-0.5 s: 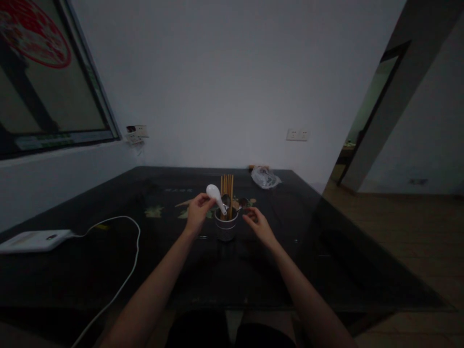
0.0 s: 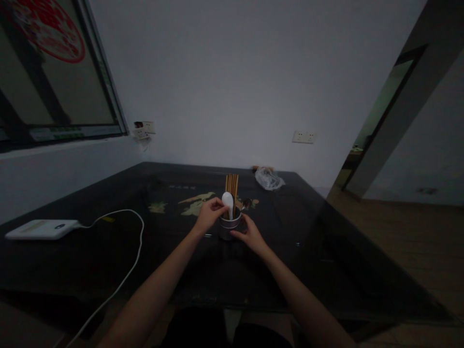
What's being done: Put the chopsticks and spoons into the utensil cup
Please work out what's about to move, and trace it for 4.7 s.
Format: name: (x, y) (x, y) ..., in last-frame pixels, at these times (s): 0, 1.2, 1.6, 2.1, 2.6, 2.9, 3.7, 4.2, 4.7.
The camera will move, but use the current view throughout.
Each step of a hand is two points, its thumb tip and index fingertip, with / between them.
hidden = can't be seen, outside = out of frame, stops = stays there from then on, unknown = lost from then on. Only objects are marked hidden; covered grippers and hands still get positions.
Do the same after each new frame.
white ceramic spoon: (228, 201) (231, 208) (229, 209) (227, 207) (232, 213) (231, 213) (225, 212) stops
left hand: (230, 207)/(224, 208) (231, 216)/(229, 216) (228, 213)/(226, 212) (225, 207)/(222, 207) (232, 214)/(231, 207) (230, 214)/(233, 208) (215, 200)/(217, 199) unknown

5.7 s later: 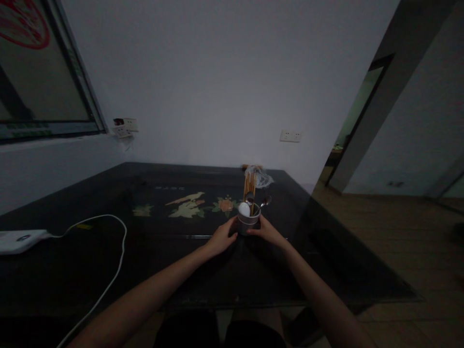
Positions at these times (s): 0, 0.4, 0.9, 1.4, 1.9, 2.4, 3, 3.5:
white ceramic spoon: (244, 210) (262, 207) (266, 207) stops
metal utensil cup: (249, 221) (265, 218) stops
left hand: (237, 234)/(241, 216) (254, 232)/(257, 213) (257, 234)/(260, 215) (259, 235)/(259, 214) (259, 235)/(260, 215) (257, 231)/(259, 215) (225, 226)/(230, 229) (228, 233)/(232, 236)
right hand: (246, 231)/(248, 211) (263, 228)/(264, 210) (267, 228)/(269, 212) (268, 227)/(269, 212) (268, 227)/(269, 212) (278, 225)/(282, 213) (233, 227)/(230, 229) (234, 229)/(234, 235)

